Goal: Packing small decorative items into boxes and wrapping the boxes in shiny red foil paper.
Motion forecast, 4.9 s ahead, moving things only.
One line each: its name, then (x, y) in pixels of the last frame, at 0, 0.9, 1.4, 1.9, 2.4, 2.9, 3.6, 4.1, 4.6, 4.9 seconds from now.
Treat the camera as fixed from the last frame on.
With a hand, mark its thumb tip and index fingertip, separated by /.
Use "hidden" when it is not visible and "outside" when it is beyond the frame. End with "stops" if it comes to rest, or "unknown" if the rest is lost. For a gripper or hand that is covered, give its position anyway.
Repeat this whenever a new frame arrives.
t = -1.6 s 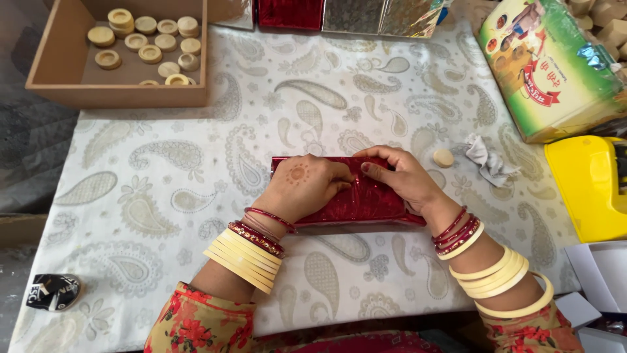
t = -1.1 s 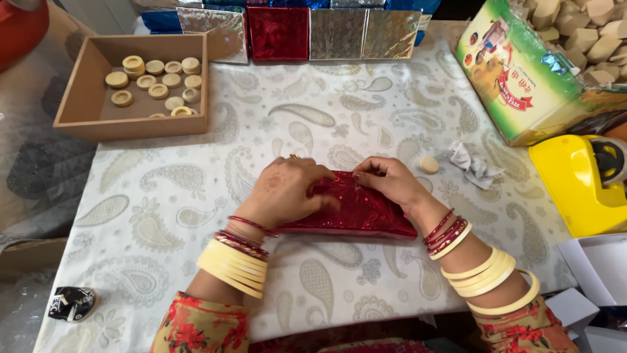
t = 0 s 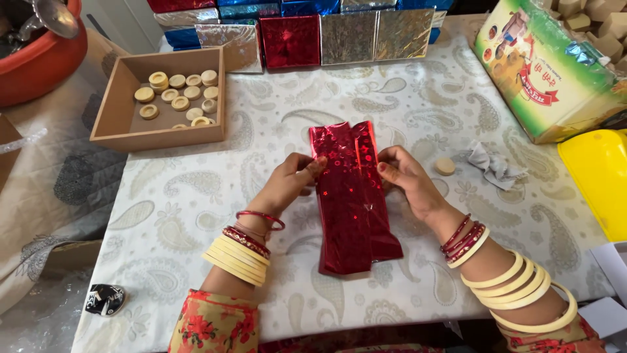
box wrapped in red foil: (351, 196) (362, 195) (361, 196) (367, 198) (362, 199) (368, 197) (373, 202) (368, 209) (365, 210) (369, 214)
left hand: (319, 166)/(314, 172) (348, 182)/(345, 157) (350, 187)/(347, 159) (355, 180)/(351, 163) (351, 180)/(345, 164) (351, 181)/(345, 163) (364, 195)/(352, 166) (350, 183)/(355, 150) (347, 202)/(363, 181) (368, 201)/(364, 178)
right hand: (378, 169)/(373, 167) (412, 177)/(388, 141) (403, 169)/(380, 152) (415, 156)/(377, 148) (395, 184)/(391, 165) (422, 164)/(418, 146) (390, 195)/(377, 172) (386, 183)/(376, 168) (386, 183)/(378, 170) (386, 184)/(383, 174)

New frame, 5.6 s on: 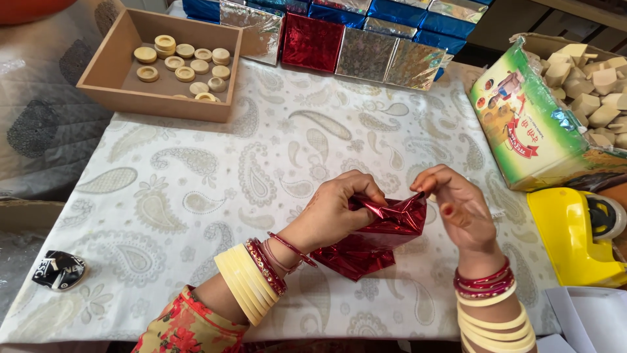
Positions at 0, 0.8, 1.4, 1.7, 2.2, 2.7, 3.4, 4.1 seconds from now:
left hand: (375, 213)/(378, 204) (361, 211)/(373, 202) (357, 229)/(366, 218) (358, 229)/(364, 221) (375, 240)/(367, 224) (375, 224)/(367, 202) (375, 227)/(374, 187) (383, 217)/(381, 183)
right hand: (456, 206)/(429, 186) (405, 229)/(403, 205) (405, 225)/(406, 217) (406, 228)/(407, 222) (404, 229)/(407, 223) (417, 240)/(414, 232) (391, 226)/(398, 185) (616, 220)/outside

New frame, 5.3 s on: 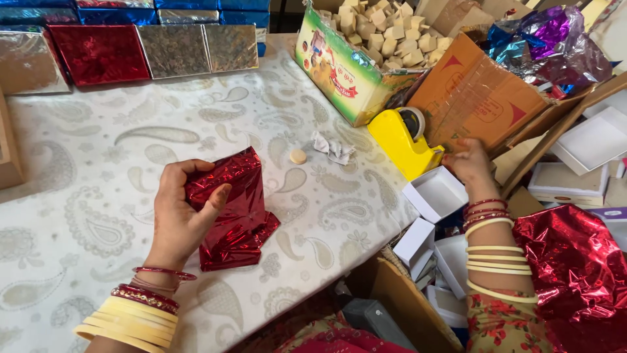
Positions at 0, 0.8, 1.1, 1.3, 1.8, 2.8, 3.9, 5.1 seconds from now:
box wrapped in red foil: (232, 208) (234, 211) (229, 194) (229, 199) (222, 200) (247, 161) (247, 195) (245, 196)
piece of clear tape: (444, 153) (428, 153) (274, 169) (242, 188) hidden hidden hidden hidden
left hand: (227, 188)/(206, 167) (230, 189)/(209, 170) (230, 186)/(202, 168) (225, 186)/(195, 170) (203, 178)/(171, 169) (226, 194)/(204, 169) (260, 222)/(215, 165) (223, 195)/(189, 163)
right hand: (445, 158)/(460, 141) (428, 153)/(437, 143) (276, 172)/(275, 143) (242, 176)/(245, 145) (241, 179)/(247, 142) (287, 146)/(278, 118) (263, 177)/(258, 174) (286, 171)/(243, 163)

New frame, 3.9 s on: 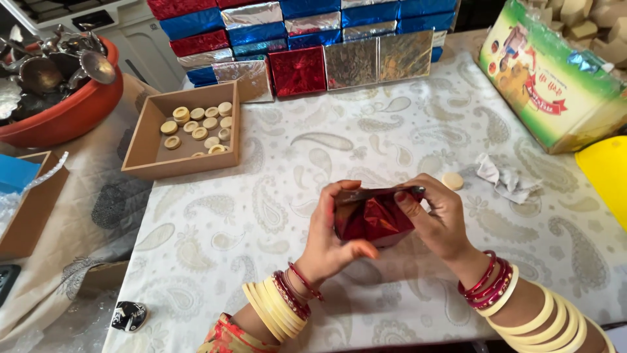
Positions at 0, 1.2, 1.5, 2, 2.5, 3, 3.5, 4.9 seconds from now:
left hand: (381, 247)/(353, 183) (356, 210)/(334, 176) (358, 211)/(336, 176) (359, 211)/(336, 176) (363, 215)/(341, 179) (363, 214)/(339, 178) (370, 216)/(339, 182) (366, 221)/(342, 187)
right hand: (396, 201)/(393, 196) (421, 202)/(381, 182) (401, 225)/(400, 199) (465, 201)/(454, 191) (393, 217)/(375, 180) (407, 213)/(378, 177) (395, 212)/(380, 185) (387, 218)/(370, 195)

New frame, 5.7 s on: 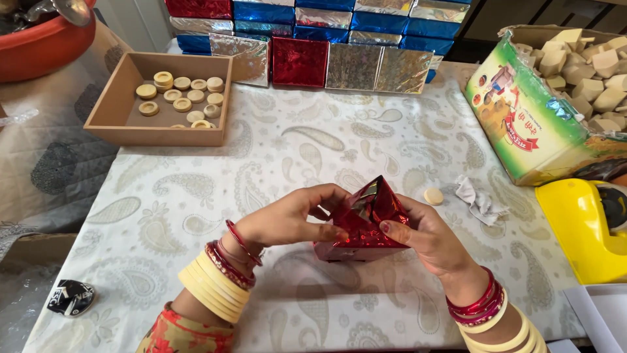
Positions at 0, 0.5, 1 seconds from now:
left hand: (340, 242)/(356, 213) (360, 221)/(363, 205) (361, 240)/(361, 215)
right hand: (387, 225)/(371, 202) (389, 220)/(378, 200) (396, 224)/(388, 214)

